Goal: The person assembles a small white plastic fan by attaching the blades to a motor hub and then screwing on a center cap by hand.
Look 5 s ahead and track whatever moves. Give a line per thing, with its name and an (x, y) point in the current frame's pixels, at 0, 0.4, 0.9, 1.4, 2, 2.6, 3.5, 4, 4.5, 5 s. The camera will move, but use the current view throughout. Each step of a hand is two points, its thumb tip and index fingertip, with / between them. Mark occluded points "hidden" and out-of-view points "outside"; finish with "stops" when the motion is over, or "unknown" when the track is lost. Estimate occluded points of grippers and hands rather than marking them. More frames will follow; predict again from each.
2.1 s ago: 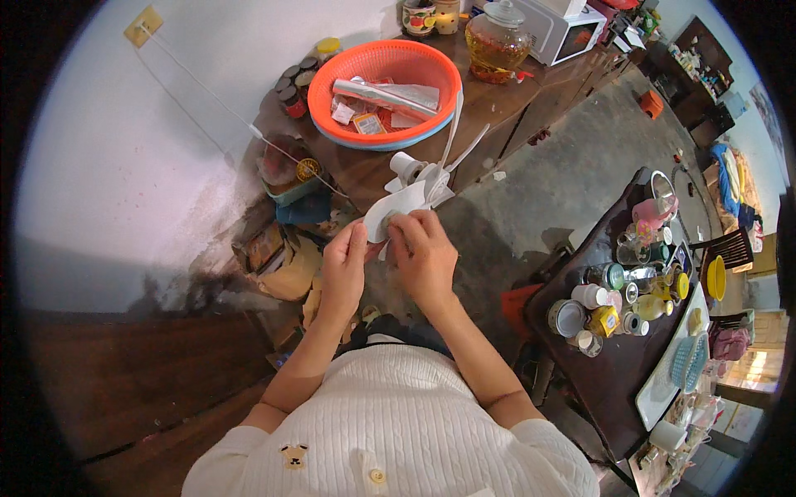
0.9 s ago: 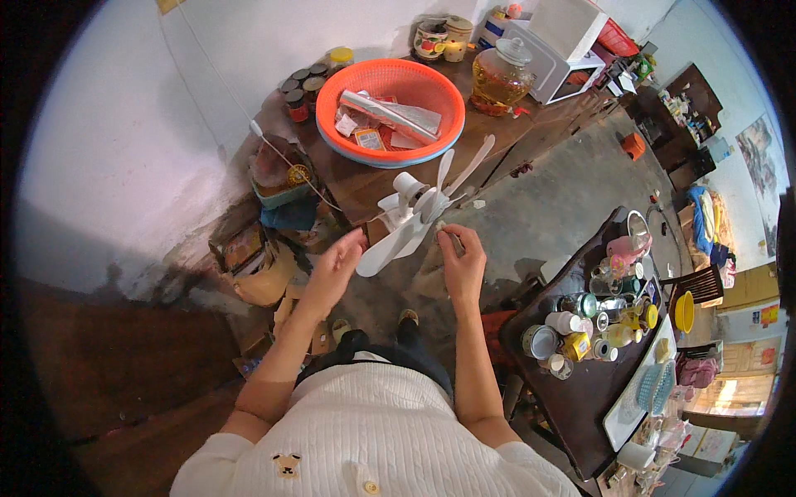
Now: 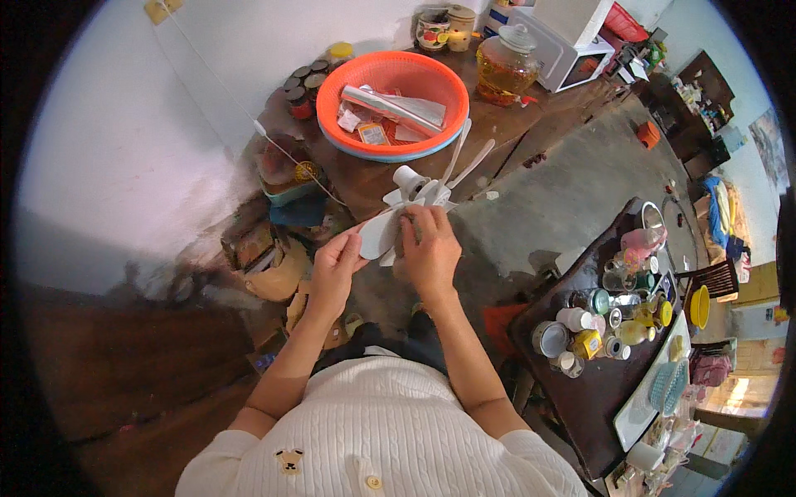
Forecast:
small grey wiping cloth: (407, 217) (424, 211) (402, 216) (412, 218) (433, 212) (421, 209) (388, 213) (415, 221) (412, 222) (404, 223)
left hand: (355, 233)/(367, 223) (354, 228)/(366, 217) (363, 216)/(376, 205) (378, 218)/(392, 205) (382, 221)/(392, 204) (370, 222)/(381, 207) (378, 214)/(387, 201) (371, 210)/(383, 198) stops
right hand: (404, 220)/(409, 211) (418, 212)/(422, 203) (401, 221)/(405, 209) (411, 218)/(416, 209) (435, 206)/(439, 200) (422, 211)/(425, 200) (396, 218)/(400, 205) (416, 226)/(420, 217) (413, 229)/(417, 219) (407, 232)/(410, 220)

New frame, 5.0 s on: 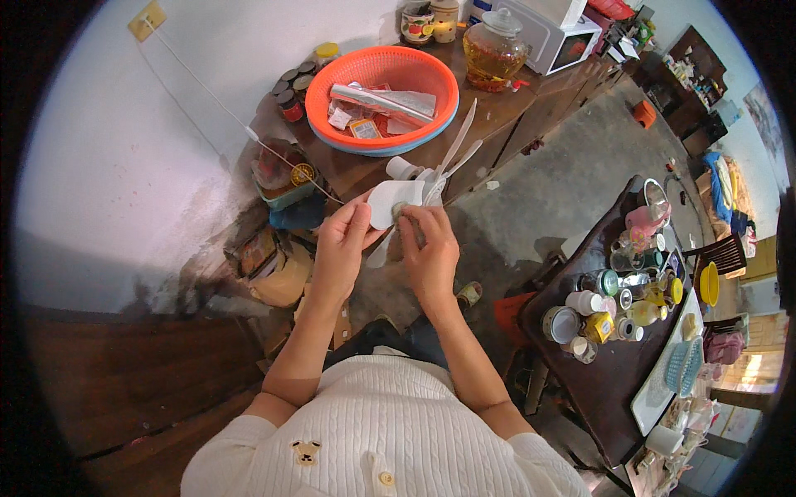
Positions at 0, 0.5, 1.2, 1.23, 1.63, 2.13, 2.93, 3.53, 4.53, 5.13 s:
small white plastic fan: (424, 184) (425, 184) (426, 183) (426, 183) (424, 182) (421, 182) (415, 182) (419, 178) (409, 178) (395, 179)
small grey wiping cloth: (399, 212) (409, 211) (388, 221) (391, 220) (422, 208) (399, 216) (384, 212) (425, 196) (376, 200) (381, 177)
left hand: (363, 201)/(375, 190) (365, 202)/(378, 190) (365, 204)/(378, 192) (365, 204)/(378, 192) (368, 205)/(380, 191) (369, 203)/(382, 191) (377, 207)/(386, 193) (376, 201)/(388, 186) (369, 198)/(383, 184) (343, 199)/(389, 186)
right hand: (403, 221)/(405, 209) (412, 216)/(413, 206) (393, 232)/(396, 220) (397, 229)/(400, 218) (422, 209)/(424, 201) (403, 223)/(405, 212) (394, 214)/(395, 203) (429, 191)/(431, 186) (384, 209)/(383, 196) (393, 186)/(393, 176)

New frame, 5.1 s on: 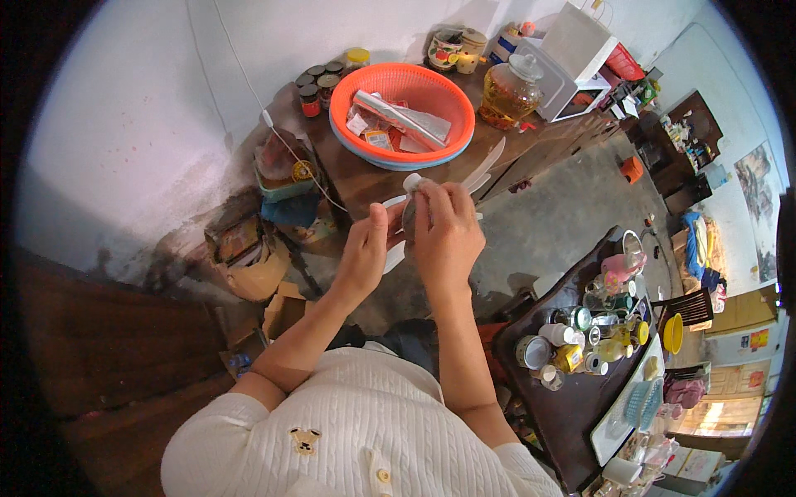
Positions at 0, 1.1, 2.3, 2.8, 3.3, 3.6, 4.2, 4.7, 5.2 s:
small white plastic fan: (423, 193) (437, 186) (440, 188) (438, 204) (438, 200) (435, 198) (436, 202) (436, 199) (442, 201)
small grey wiping cloth: (412, 188) (415, 185) (413, 189) (408, 226) (426, 216) (416, 211) (425, 221) (435, 207) (399, 208)
left hand: (375, 200)/(411, 198) (402, 212)/(405, 196) (401, 213)/(405, 197) (400, 215)/(406, 199) (401, 214)/(407, 197) (399, 213)/(405, 197) (399, 216)/(404, 200) (397, 218)/(404, 200) (388, 213)/(393, 199)
right hand: (421, 198)/(423, 190) (424, 194)/(425, 184) (420, 198)/(422, 190) (412, 238)/(411, 228) (428, 221)/(429, 215) (420, 216)/(423, 207) (427, 227)/(429, 221) (437, 211)/(440, 205) (406, 218)/(410, 207)

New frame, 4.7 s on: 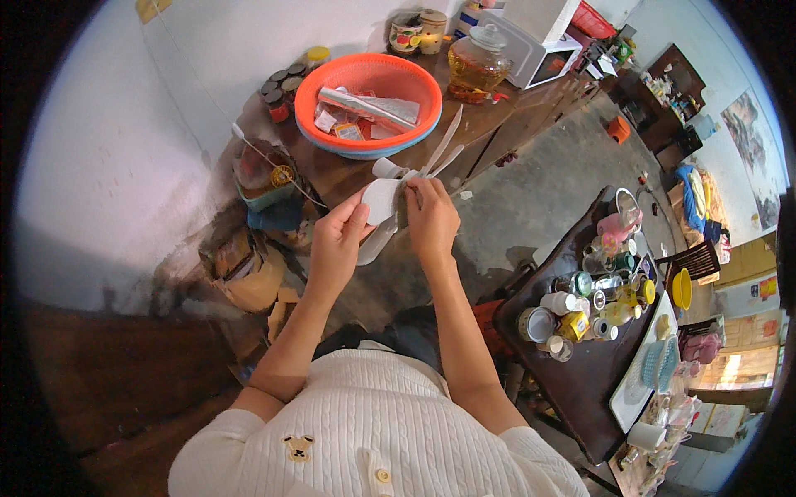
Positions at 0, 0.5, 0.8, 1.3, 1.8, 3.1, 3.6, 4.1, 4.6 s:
small grey wiping cloth: (405, 188) (363, 194) (396, 184) (428, 192) (418, 180) (411, 177) (386, 171) (412, 181) (411, 175)
left hand: (363, 204)/(370, 185) (356, 201)/(360, 187) (356, 196)/(361, 181) (335, 179)/(344, 171) (305, 170)/(317, 162) (300, 187)/(307, 178) (295, 192)/(302, 183) (294, 213)/(301, 202) (298, 220)/(305, 208)
right hand: (408, 192)/(410, 185) (372, 202)/(374, 191) (399, 190)/(401, 183) (428, 196)/(431, 191) (417, 181)/(420, 176) (413, 179)/(416, 175) (389, 179)/(392, 173) (413, 184)/(415, 178) (410, 182)/(413, 175)

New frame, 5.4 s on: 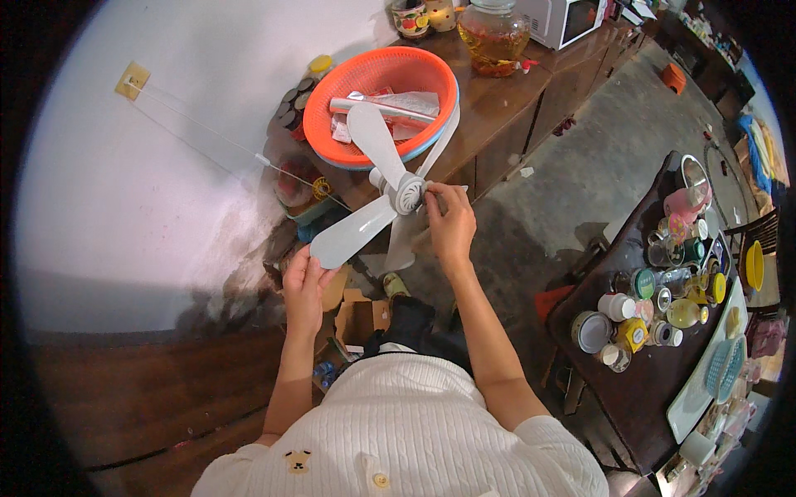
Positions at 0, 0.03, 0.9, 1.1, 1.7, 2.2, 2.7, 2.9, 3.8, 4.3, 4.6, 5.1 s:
small grey wiping cloth: (425, 188) (424, 187) (399, 202) (406, 201) (428, 193) (426, 187) (412, 206) (419, 209) (403, 192) (407, 187) (414, 206) (407, 195)
right hand: (428, 195)/(430, 186) (426, 195)/(429, 186) (405, 217)/(403, 204) (408, 215)/(407, 202) (429, 196)/(431, 188) (426, 193)/(429, 187) (411, 215)/(414, 208) (414, 218)/(417, 211) (402, 204)/(406, 192) (407, 198)/(411, 189) (410, 215)/(414, 205) (404, 207)/(409, 195)

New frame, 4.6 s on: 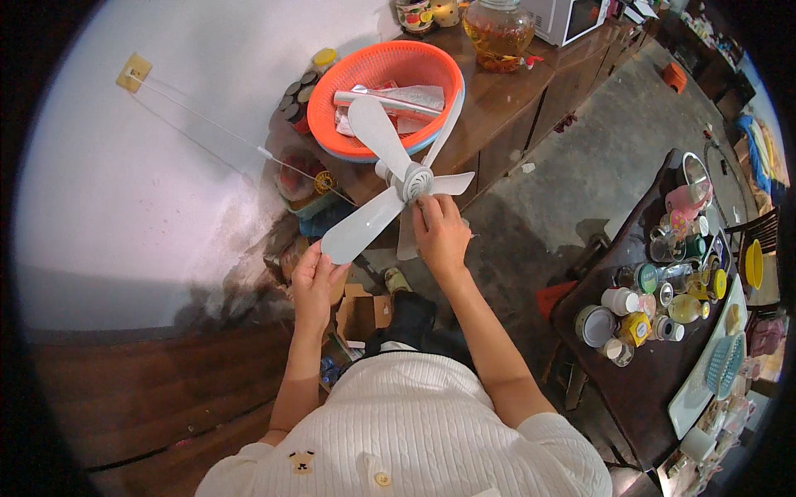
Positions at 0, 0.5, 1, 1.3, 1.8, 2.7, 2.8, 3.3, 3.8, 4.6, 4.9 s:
small grey wiping cloth: (422, 199) (415, 187) (413, 180) (418, 206) (433, 177) (414, 174) (419, 173) (419, 178) (418, 211) (423, 206) (435, 191)
right hand: (417, 208)/(421, 198) (412, 199)/(417, 188) (411, 193)/(416, 182) (413, 214)/(415, 205) (433, 183)/(436, 175) (416, 177)/(418, 169) (422, 180)/(424, 172) (424, 184)/(426, 178) (414, 214)/(419, 211) (418, 211)/(424, 205) (437, 194)/(444, 190)

